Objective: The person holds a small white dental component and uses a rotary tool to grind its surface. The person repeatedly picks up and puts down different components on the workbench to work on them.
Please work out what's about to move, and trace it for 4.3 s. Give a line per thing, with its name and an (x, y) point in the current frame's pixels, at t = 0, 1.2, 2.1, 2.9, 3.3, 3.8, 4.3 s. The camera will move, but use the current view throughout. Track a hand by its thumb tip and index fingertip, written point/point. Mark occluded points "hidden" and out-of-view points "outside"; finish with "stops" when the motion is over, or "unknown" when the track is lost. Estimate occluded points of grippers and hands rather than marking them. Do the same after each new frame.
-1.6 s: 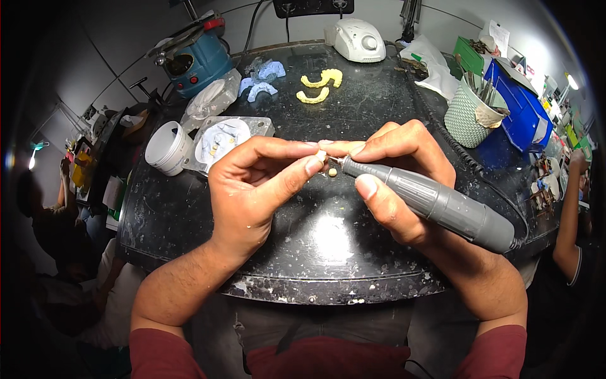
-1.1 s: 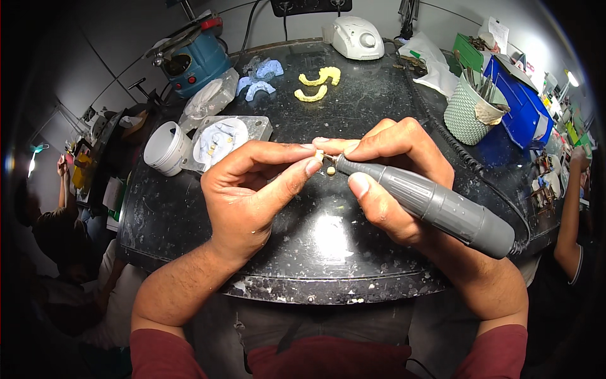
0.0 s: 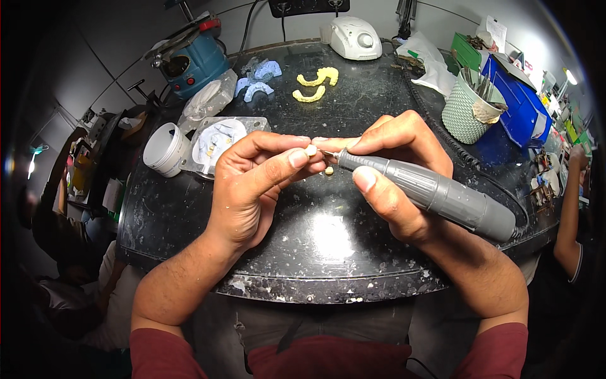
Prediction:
gray rotary handpiece: (431, 191) (425, 194) (419, 198) (427, 194) (427, 194) (424, 194) (421, 198)
left hand: (294, 158)/(301, 142) (284, 145)/(302, 136) (290, 149)/(307, 135) (297, 154)/(315, 129) stops
right hand: (361, 174)/(361, 153) (356, 173)/(358, 147) (353, 178)/(357, 149) (355, 176)/(356, 150) (355, 179)/(356, 150) (353, 177)/(354, 152) (348, 178)/(353, 152)

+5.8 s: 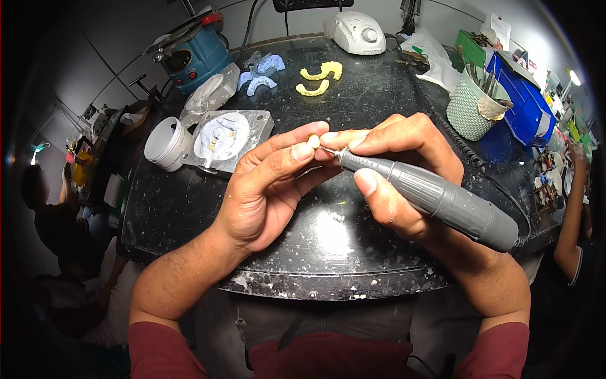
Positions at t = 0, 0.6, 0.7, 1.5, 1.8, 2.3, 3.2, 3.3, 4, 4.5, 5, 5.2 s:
gray rotary handpiece: (432, 194) (428, 193) (434, 194) (430, 192) (433, 192) (432, 194) (431, 134) (435, 133) (416, 134) (415, 135) (416, 136) (435, 141)
small white dental crown: (313, 141) (315, 141) (315, 141) (316, 144) (315, 142) (313, 144) (303, 150) stops
small white dental crown: hidden hidden hidden hidden hidden hidden hidden hidden hidden (217, 141) (215, 114) (295, 91)
left hand: (292, 150)/(319, 126) (295, 151)/(320, 127) (297, 150)/(320, 126) (305, 161)/(315, 129) (296, 152)/(318, 127) (289, 151)/(318, 128) (197, 69)/(209, 98) (173, 75)/(182, 95) (211, 150)/(209, 138) (211, 146)/(211, 140) (210, 114)/(206, 110) (283, 94)/(295, 82)
right hand: (359, 177)/(362, 146) (357, 175)/(359, 145) (361, 177)/(364, 148) (357, 177)/(360, 147) (363, 175)/(365, 147) (360, 178)/(361, 148) (369, 117)/(372, 112) (367, 117)/(371, 112) (357, 126)/(360, 119) (355, 127)/(359, 121) (356, 130)/(358, 122) (369, 120)/(373, 109)

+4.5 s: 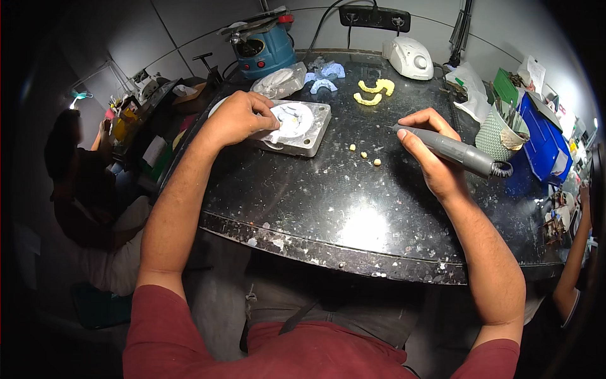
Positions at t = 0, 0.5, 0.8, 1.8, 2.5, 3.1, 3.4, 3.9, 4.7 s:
gray rotary handpiece: (447, 148) (448, 149) (461, 154) (459, 180) (458, 186) stops
small white dental crown: (279, 124) (288, 99) (363, 95) (380, 130) (379, 137) stops
left hand: (274, 127)/(273, 121) (285, 98)/(280, 93) (354, 95)/(362, 88) (362, 131)/(373, 127) (362, 136)/(372, 129) stops
right hand: (402, 133)/(405, 130) (402, 135)/(405, 130) (414, 129)/(418, 122) (412, 154)/(415, 134) (411, 161)/(415, 140) stops

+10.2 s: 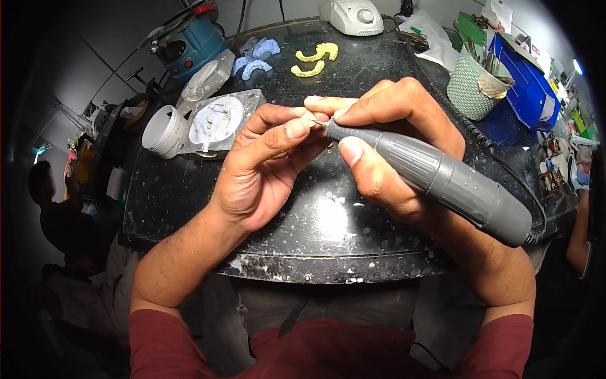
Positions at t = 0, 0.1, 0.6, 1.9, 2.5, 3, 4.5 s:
gray rotary handpiece: (434, 172) (435, 173) (430, 171) (433, 165) (434, 165) stops
left hand: (289, 130)/(296, 113) (289, 131)/(296, 114) (287, 130)/(296, 116) (286, 122)/(304, 104) stops

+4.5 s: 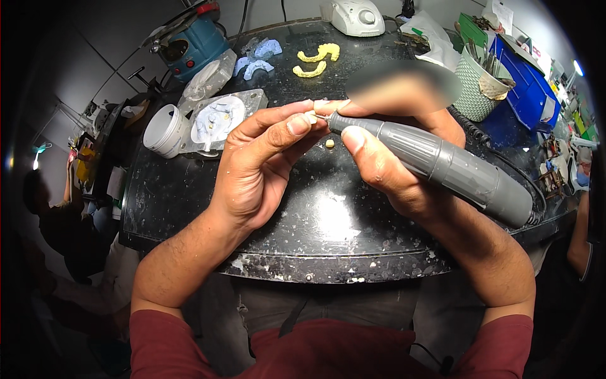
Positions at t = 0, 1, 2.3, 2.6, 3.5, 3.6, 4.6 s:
right hand: (352, 137)/(352, 110) (353, 140)/(353, 111) (359, 139)/(357, 108) (370, 133)/(364, 105) (366, 140)/(361, 109) (362, 141)/(357, 112) (364, 136)/(362, 110)

